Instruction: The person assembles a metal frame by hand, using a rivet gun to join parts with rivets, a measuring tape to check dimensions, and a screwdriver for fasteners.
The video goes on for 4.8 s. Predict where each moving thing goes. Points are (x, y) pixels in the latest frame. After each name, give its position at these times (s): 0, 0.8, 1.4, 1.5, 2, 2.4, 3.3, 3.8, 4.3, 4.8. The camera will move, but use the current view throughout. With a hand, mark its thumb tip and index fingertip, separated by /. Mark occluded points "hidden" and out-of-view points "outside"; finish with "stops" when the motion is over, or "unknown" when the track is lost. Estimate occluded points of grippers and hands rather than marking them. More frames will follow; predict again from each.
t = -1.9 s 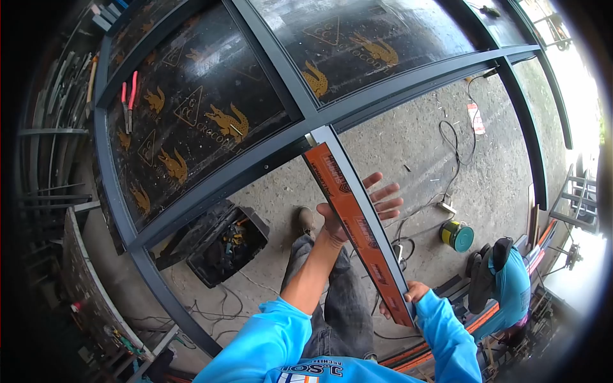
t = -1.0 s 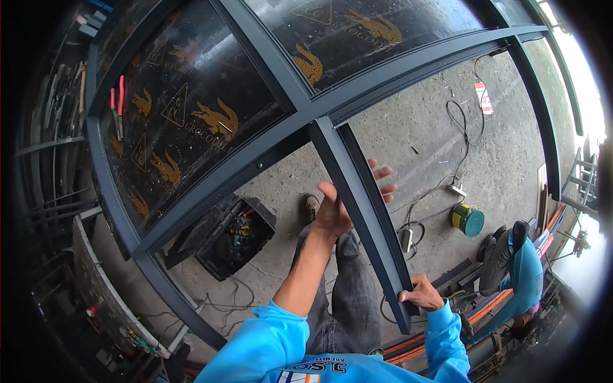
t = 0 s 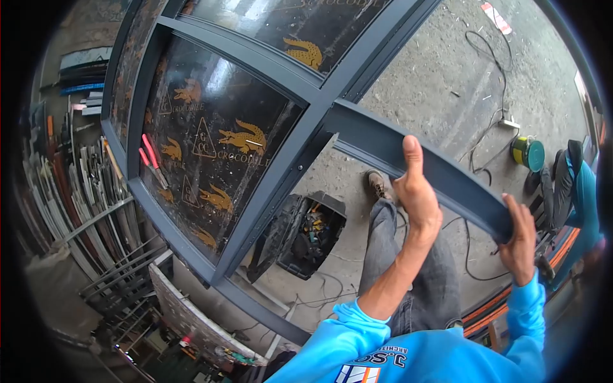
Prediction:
short dark aluminum bar with orange label: (433, 174) (417, 186) (418, 170) (421, 164) (428, 155) (420, 166) (421, 178) (418, 174) (411, 187) (411, 187)
left hand: (399, 139)/(427, 147) (396, 141)/(392, 129) (360, 143)/(397, 105) (370, 126)/(391, 99) (381, 122)/(379, 113) (357, 122)/(365, 108) (356, 115)/(355, 112) (352, 112)/(351, 102) (370, 234)/(357, 245) (387, 268)/(383, 270)
right hand: (500, 236)/(508, 195) (482, 268)/(462, 224) (490, 275)/(448, 261) (474, 263)/(463, 227) (493, 266)/(480, 239) (494, 249)/(451, 247) (479, 256)/(486, 209) (474, 262)/(499, 215) (511, 265)/(513, 265) (571, 136)/(568, 136)

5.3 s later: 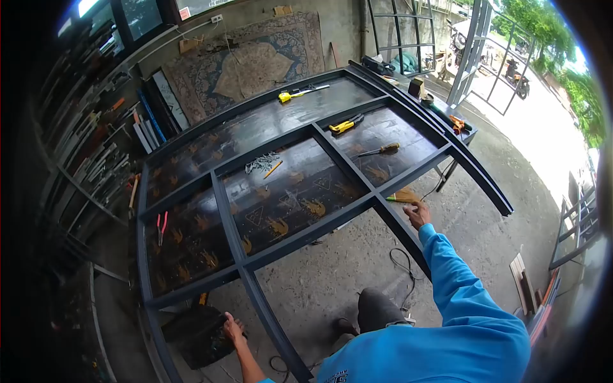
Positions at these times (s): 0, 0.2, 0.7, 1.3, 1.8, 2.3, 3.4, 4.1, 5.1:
large dark metal grid frame: (278, 182) (278, 182) (271, 182) (274, 162) (276, 166) (277, 149) (274, 156) stops
long dark aluminum bar: (450, 132) (450, 132) (450, 132) (450, 132) (450, 132) (450, 132) (450, 132) (457, 156) (467, 150)
left hand: (226, 311)/(235, 319) (216, 283)/(225, 293) (229, 269)/(234, 277) (214, 237)/(218, 246) (209, 220)/(213, 226) (217, 199)/(216, 206) (485, 221)/(474, 220) (493, 181)/(483, 179) (512, 278)/(506, 270)
right hand: (404, 208)/(411, 205) (400, 187)/(403, 196) (392, 186)/(399, 191) (367, 163)/(378, 170) (354, 152)/(366, 160) (346, 140)/(357, 149) (407, 342)/(404, 342) (534, 230)/(532, 231) (502, 116)/(493, 119)

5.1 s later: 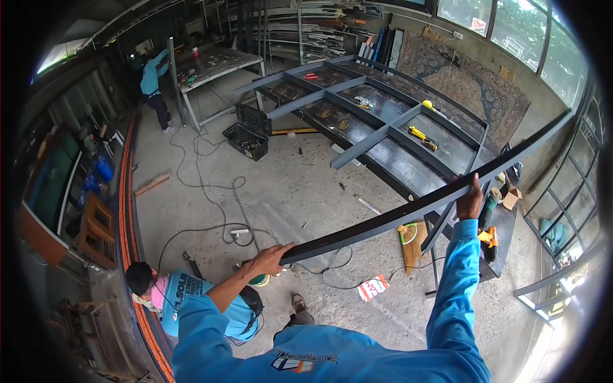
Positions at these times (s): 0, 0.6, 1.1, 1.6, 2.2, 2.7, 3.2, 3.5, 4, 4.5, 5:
long dark aluminum bar: (436, 199) (346, 189) (282, 160) (270, 133) (265, 131) (262, 132) (264, 132) (261, 132) (262, 132) (273, 145) (286, 154)
left hand: (282, 265)/(293, 243) (303, 169)/(299, 160) (267, 134)/(267, 126) (233, 95)/(228, 103) (237, 92)/(236, 93) (234, 96)/(236, 98) (237, 94)/(238, 96) (238, 94)/(239, 96) (235, 90)/(237, 96) (258, 108)/(263, 116) (265, 113)/(270, 122)
right hand: (476, 176)/(467, 174) (372, 208)/(387, 200) (300, 159)/(303, 152) (290, 136)/(293, 134) (287, 124)/(287, 123) (290, 124)/(289, 124) (294, 124)/(292, 124) (289, 132)/(287, 129) (288, 144)/(287, 139) (295, 144)/(292, 138) (293, 144)/(293, 137)

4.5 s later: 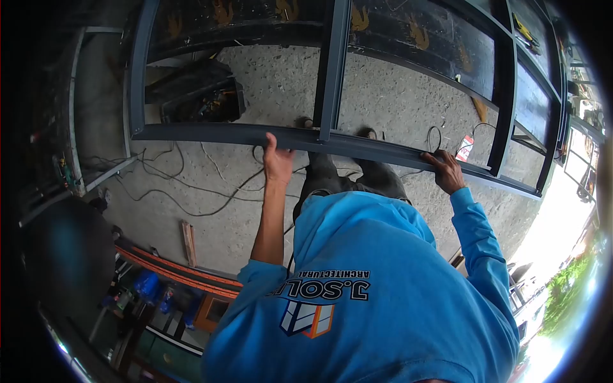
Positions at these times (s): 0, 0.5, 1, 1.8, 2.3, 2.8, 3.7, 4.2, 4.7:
large dark metal grid frame: (450, 14) (450, 14) (450, 14) (450, 14) (450, 14) (478, 19) (509, 26) outside outside
long dark aluminum bar: (350, 146) (405, 156) (475, 173) (486, 176) (486, 174) (469, 167) (482, 174) (445, 160) (419, 150)
left hand: (264, 135)/(280, 126) (302, 134)/(313, 124) (302, 129)/(319, 118) (321, 109)/(325, 109) (294, 120)/(296, 119) (304, 124)/(306, 119) (448, 150)/(421, 141) (427, 144)/(411, 145) (422, 140)/(409, 139)
right hand: (439, 168)/(424, 155) (432, 167)/(424, 153) (512, 189)/(521, 184) (536, 196)/(535, 194) (539, 191)/(535, 195) (527, 181)/(516, 174) (525, 181)/(519, 177) (508, 173)/(498, 173) (495, 135)/(505, 114)

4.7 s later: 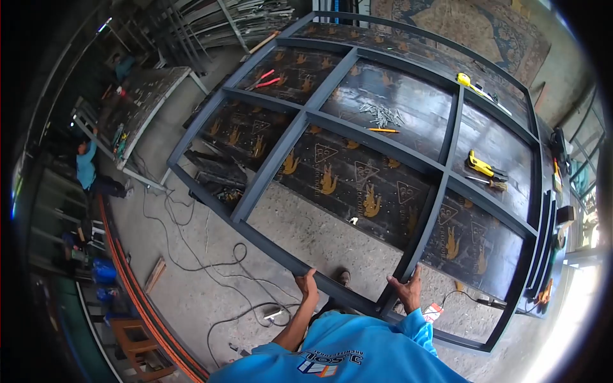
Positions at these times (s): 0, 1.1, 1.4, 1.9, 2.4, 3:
large dark metal grid frame: (378, 134) (390, 100) (396, 92) (405, 82) stops
long dark aluminum bar: (311, 278) (345, 242) (361, 216) (376, 193) (368, 197) (359, 199)
left hand: (312, 268)/(305, 266) (339, 228)/(328, 222) (357, 203)/(345, 199) (363, 176)/(355, 178) (359, 183)/(351, 186) (336, 169)/(321, 188)
right hand: (389, 278)/(418, 261) (435, 228)/(443, 212) (441, 204)/(445, 191) (439, 178)/(447, 166) (432, 185)/(444, 173) (439, 171)/(454, 171)

